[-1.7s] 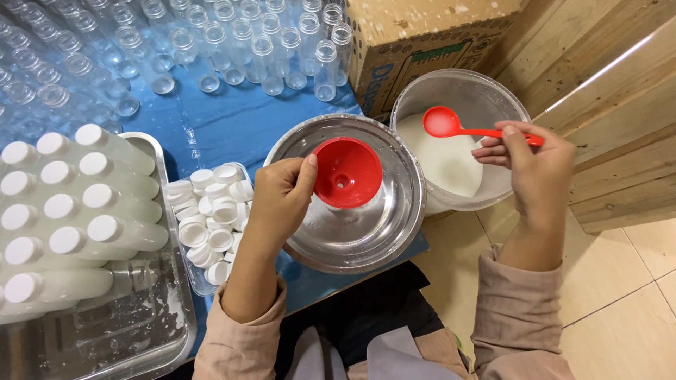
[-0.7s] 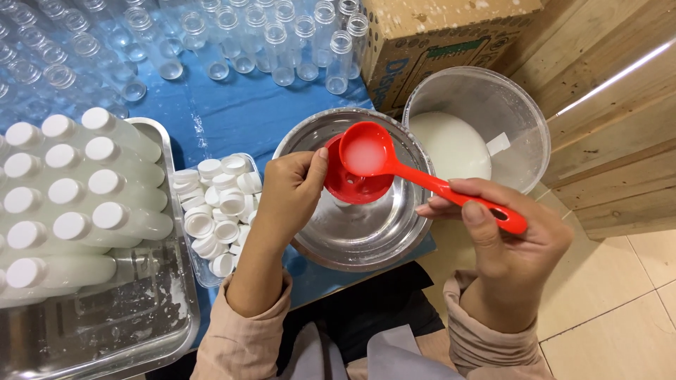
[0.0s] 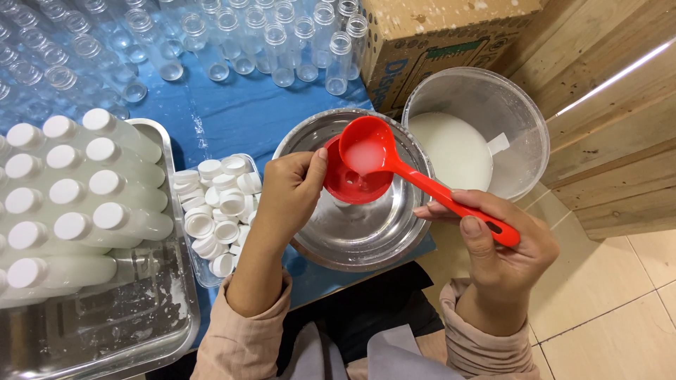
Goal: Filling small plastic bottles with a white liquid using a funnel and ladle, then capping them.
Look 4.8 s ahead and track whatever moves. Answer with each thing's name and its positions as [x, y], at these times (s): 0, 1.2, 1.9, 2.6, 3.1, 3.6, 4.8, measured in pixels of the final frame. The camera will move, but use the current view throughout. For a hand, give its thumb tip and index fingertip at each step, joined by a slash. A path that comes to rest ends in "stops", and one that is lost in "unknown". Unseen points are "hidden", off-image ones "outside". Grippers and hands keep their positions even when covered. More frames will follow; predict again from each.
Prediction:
red plastic ladle: [408, 173] [459, 137] [461, 140] [489, 134] [413, 175] [398, 181] [429, 156]
left hand: [324, 151]/[311, 191] [321, 149]/[329, 185] [321, 148]/[333, 184] [324, 150]/[320, 192] stops
right hand: [465, 214]/[455, 193] [504, 201]/[496, 182] [475, 123]/[472, 126] [559, 129]/[536, 133] [492, 194]/[472, 183] [452, 220]/[444, 199] [475, 232]/[473, 213]

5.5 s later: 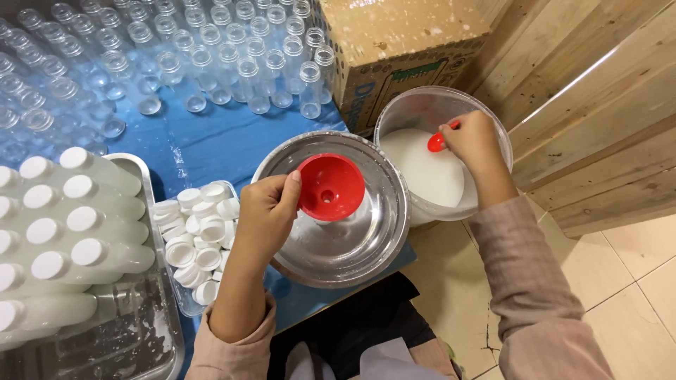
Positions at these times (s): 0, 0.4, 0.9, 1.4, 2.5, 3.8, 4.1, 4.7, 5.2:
red plastic ladle: [443, 136] [420, 137] [422, 144] [468, 141] [377, 190] [368, 201] [450, 166] [441, 141] [427, 142]
left hand: [294, 172]/[307, 206] [296, 172]/[307, 205] [295, 173]/[309, 203] [298, 175]/[300, 213] [300, 174]/[292, 212] [299, 174]/[303, 211] [296, 174]/[293, 214] [293, 174]/[305, 211] [291, 177]/[305, 210]
right hand: [443, 132]/[444, 131] [428, 125]/[428, 124] [456, 125]/[451, 126] [530, 127]/[519, 134] [434, 213]/[439, 203] [420, 239]/[418, 230] [514, 206]/[507, 192] [445, 127]/[448, 125] [448, 119]/[444, 121]

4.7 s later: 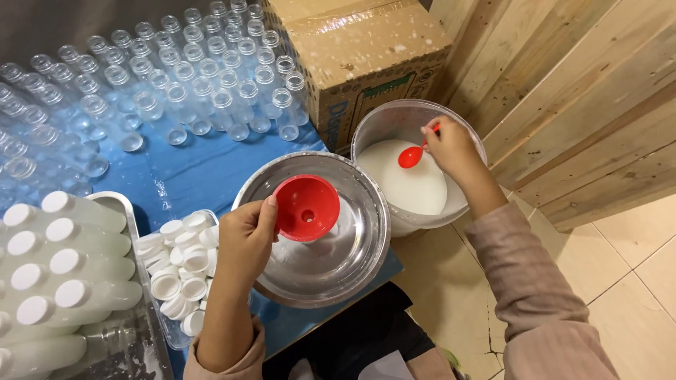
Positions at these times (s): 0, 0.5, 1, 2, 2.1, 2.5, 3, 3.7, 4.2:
red plastic ladle: [420, 149] [406, 152] [427, 147] [346, 199] [347, 200] [348, 203] [341, 211] [431, 154] [420, 160]
left hand: [272, 195]/[287, 230] [271, 198]/[288, 228] [278, 199]/[281, 238] [279, 197]/[275, 234] [279, 197]/[272, 235] [279, 197]/[283, 232] [278, 196]/[285, 230] [276, 196]/[285, 233] [273, 196]/[289, 229]
right hand: [422, 135]/[426, 133] [423, 128]/[421, 130] [480, 119]/[473, 123] [426, 209]/[418, 206] [423, 214]/[416, 210] [415, 232]/[411, 222] [401, 251]/[390, 238] [440, 143]/[438, 145] [437, 146]/[434, 147]

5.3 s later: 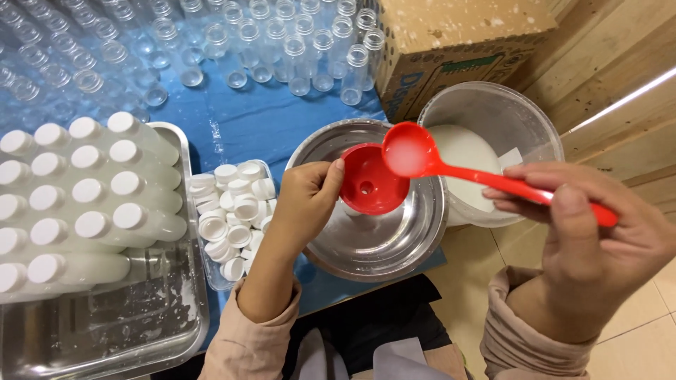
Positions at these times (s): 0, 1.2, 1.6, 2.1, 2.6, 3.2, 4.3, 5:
red plastic ladle: [465, 174] [417, 188] [445, 188] [491, 149] [486, 160] [508, 145] [417, 191] [409, 203]
left hand: [341, 161]/[331, 200] [341, 159]/[334, 197] [341, 158]/[328, 197] [341, 158]/[340, 200] [337, 158]/[346, 193] [341, 161]/[339, 202] [340, 158]/[331, 196] [340, 159]/[333, 199]
right hand: [564, 182]/[534, 173] [468, 243]/[467, 225] [505, 248]/[491, 235] [517, 142]/[508, 141] [509, 149]/[501, 148] [584, 140]/[558, 140] [485, 223]/[465, 211] [444, 251]/[436, 238]

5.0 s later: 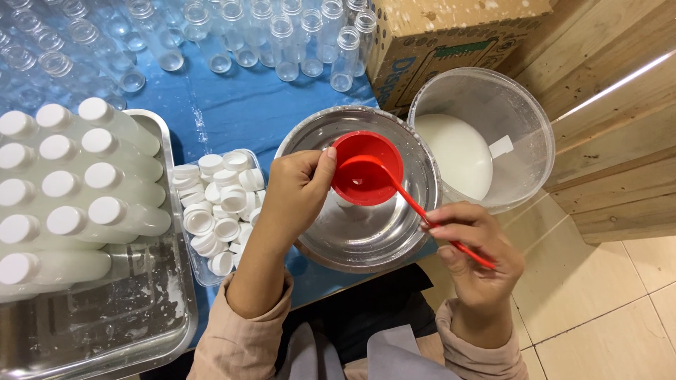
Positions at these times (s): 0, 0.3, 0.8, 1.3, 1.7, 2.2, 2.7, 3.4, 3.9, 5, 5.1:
red plastic ladle: [406, 195] [424, 187] [488, 129] [470, 143] [495, 127] [497, 135] [421, 173] [416, 178] [525, 151] [481, 144] [490, 139]
left hand: [333, 150]/[326, 192] [329, 149]/[342, 179] [331, 150]/[342, 184] [333, 149]/[338, 189] [335, 151]/[332, 194] [334, 151]/[329, 193] [332, 149]/[321, 190] [331, 149]/[323, 191] [332, 149]/[328, 190] [329, 146]/[337, 183] [329, 146]/[339, 180]
right hand: [442, 245]/[434, 231] [470, 249]/[455, 232] [502, 121]/[496, 120] [485, 129]/[482, 131] [530, 115]/[517, 120] [565, 113]/[535, 125] [459, 166]/[446, 165] [453, 203]/[444, 201] [576, 159]/[556, 157] [508, 123]/[499, 132] [522, 121]/[511, 129]

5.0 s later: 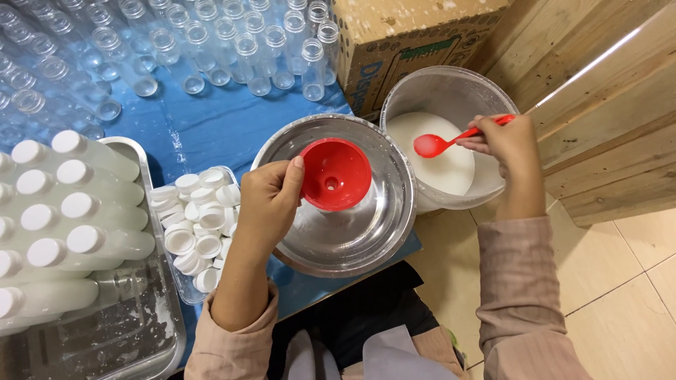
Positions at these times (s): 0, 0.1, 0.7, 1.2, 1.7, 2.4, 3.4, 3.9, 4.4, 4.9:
red plastic ladle: [455, 139] [462, 134] [451, 127] [372, 186] [368, 185] [380, 183] [466, 150] [448, 140] [466, 138] [475, 142]
left hand: [297, 156]/[310, 191] [297, 156]/[312, 188] [300, 158]/[300, 199] [299, 157]/[289, 199] [298, 157]/[291, 198] [297, 155]/[305, 194] [298, 157]/[306, 197] [296, 175]/[309, 217] [306, 196]/[322, 222] [308, 204]/[319, 228]
right hand: [478, 117]/[471, 125] [490, 113]/[481, 122] [505, 92]/[489, 114] [394, 176]/[390, 177] [400, 199]/[391, 194] [423, 219]/[412, 198] [483, 149]/[477, 148] [452, 140]/[447, 138] [494, 128]/[479, 131] [538, 128]/[508, 133]

